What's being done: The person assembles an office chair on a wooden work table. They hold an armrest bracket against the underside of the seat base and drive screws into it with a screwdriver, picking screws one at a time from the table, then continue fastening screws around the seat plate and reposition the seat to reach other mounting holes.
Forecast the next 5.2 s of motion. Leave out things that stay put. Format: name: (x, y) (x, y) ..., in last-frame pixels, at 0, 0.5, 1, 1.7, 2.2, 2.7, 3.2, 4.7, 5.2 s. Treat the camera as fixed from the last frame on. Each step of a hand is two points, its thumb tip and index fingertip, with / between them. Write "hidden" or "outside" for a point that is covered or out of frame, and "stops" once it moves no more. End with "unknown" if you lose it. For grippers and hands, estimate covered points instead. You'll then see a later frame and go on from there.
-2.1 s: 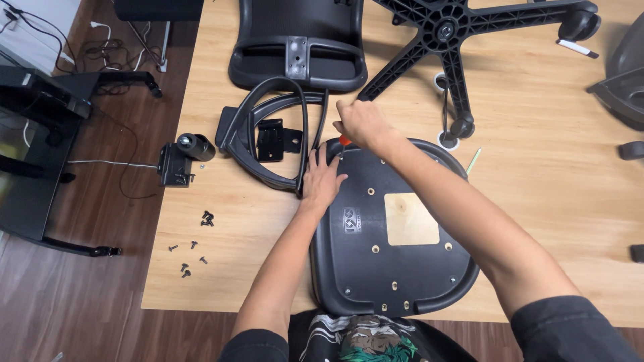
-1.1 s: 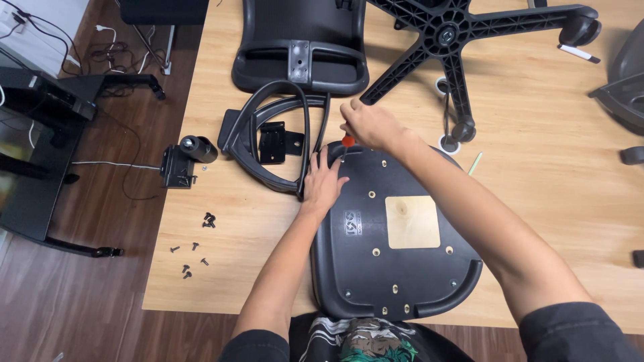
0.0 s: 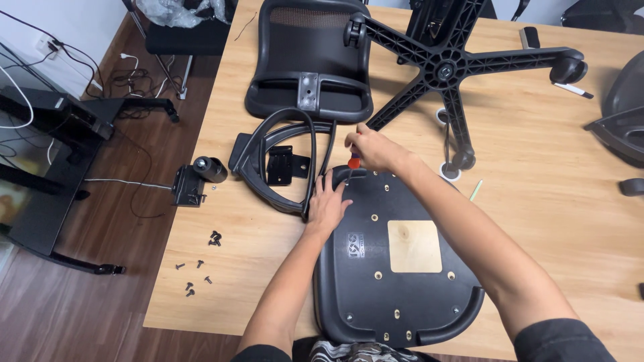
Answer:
right hand: (353, 154)/(349, 144) (340, 143)/(354, 136) (359, 162)/(351, 150) (359, 142)/(369, 146) (343, 164)/(343, 151) (351, 144)/(367, 147) (342, 169)/(340, 146) (346, 153)/(360, 148) (350, 155)/(363, 142)

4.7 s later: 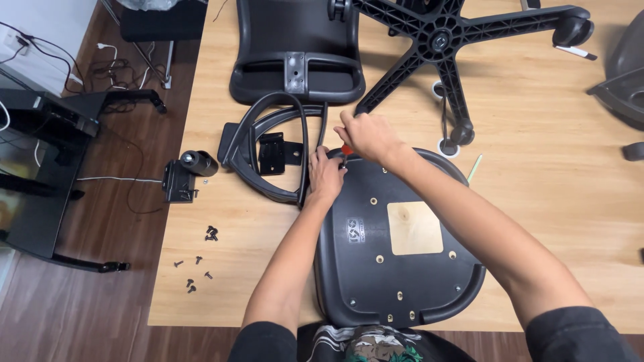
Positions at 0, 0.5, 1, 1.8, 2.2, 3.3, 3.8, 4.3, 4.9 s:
orange and blue screwdriver: (347, 149) (350, 147) (334, 124) (259, 213) (266, 203) (453, 160) (459, 157) stops
small silver screw: (344, 167) (344, 166) (319, 156) (245, 238) stops
left hand: (345, 172)/(342, 162) (345, 170)/(341, 164) (325, 159)/(318, 155) (250, 232)/(245, 234) (251, 232)/(242, 231) (427, 195)/(425, 171) stops
right hand: (335, 129)/(350, 124) (339, 132)/(352, 117) (328, 105)/(337, 101) (264, 206)/(261, 196) (270, 199)/(271, 186) (455, 153)/(461, 143) (462, 149)/(471, 141) stops

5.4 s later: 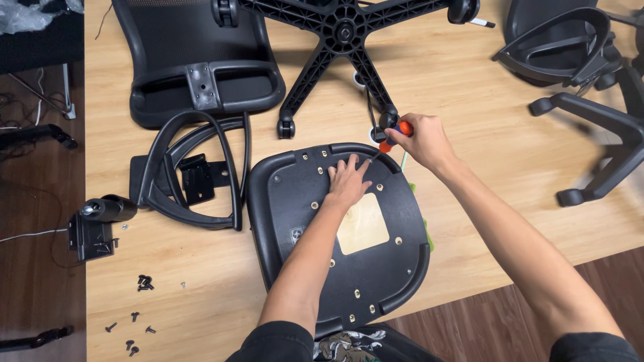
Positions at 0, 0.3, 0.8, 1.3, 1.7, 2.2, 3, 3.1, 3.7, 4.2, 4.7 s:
orange and blue screwdriver: (388, 143) (388, 143) (389, 143) (378, 149) (383, 143) (380, 147) (377, 143) (375, 143) (386, 143) stops
right hand: (387, 132)/(400, 125) (386, 133)/(400, 126) (387, 127)/(407, 131) (377, 122)/(390, 129) (380, 116)/(396, 128) (384, 112)/(396, 127) (375, 119)/(386, 128) (370, 122)/(383, 128) (386, 138)/(390, 128) (379, 134)/(389, 122) (384, 132)/(394, 130)

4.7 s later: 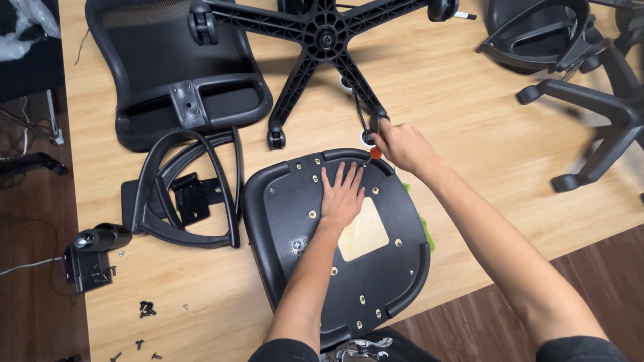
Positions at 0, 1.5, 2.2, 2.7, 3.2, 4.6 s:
orange and blue screwdriver: (376, 151) (380, 147) (385, 152) (373, 151) (391, 150) (380, 153)
right hand: (374, 135)/(384, 132) (383, 144)/(383, 133) (384, 133)/(402, 134) (376, 152)/(370, 144) (396, 126)/(411, 133) (379, 143)/(383, 135)

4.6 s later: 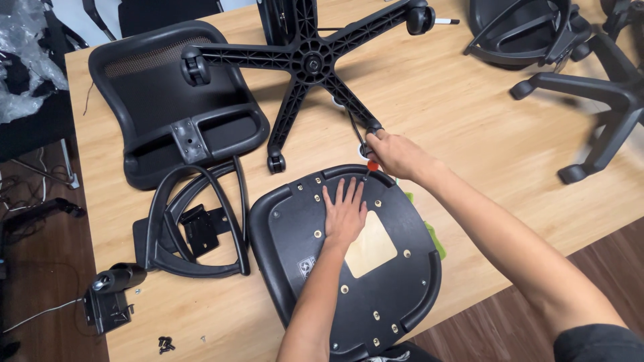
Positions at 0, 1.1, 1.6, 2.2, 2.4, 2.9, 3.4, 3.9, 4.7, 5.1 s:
right hand: (371, 155)/(375, 146) (392, 163)/(379, 156) (372, 140)/(383, 143) (372, 168)/(363, 161) (361, 148)/(374, 141) (370, 144)/(381, 144) (379, 167)/(365, 158) (375, 135)/(388, 138) (355, 147)/(372, 145) (366, 149)/(375, 140)

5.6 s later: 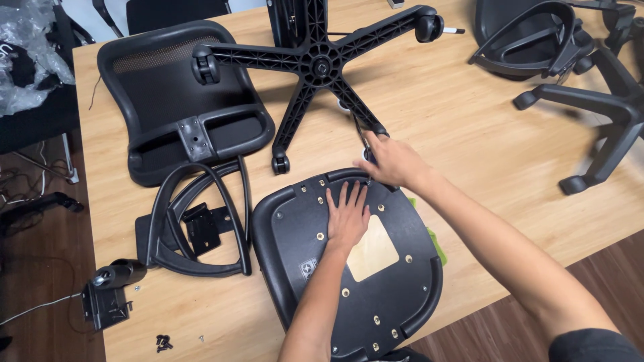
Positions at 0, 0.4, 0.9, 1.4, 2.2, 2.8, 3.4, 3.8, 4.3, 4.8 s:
orange and blue screwdriver: (369, 168) (371, 170) (371, 166) (372, 166) (262, 203) (204, 302) (221, 290) (285, 230) (427, 248) (439, 268)
small silver screw: (368, 182) (368, 182) (363, 180) (368, 180) (230, 228) (177, 331) (183, 326) stops
left hand: (367, 208)/(364, 186) (368, 208)/(364, 186) (363, 187)/(364, 169) (368, 185)/(368, 182) (237, 226)/(235, 221) (182, 327)/(176, 325) (192, 321)/(182, 321) (221, 240)/(218, 236) (406, 259)/(406, 253) (404, 275)/(408, 269)
right hand: (358, 164)/(365, 139) (366, 158)/(368, 152) (360, 157)/(374, 140) (370, 163)/(366, 153) (277, 194)/(276, 181) (213, 296)/(206, 283) (230, 284)/(225, 269) (298, 226)/(294, 211) (436, 238)/(441, 223) (442, 265)/(448, 249)

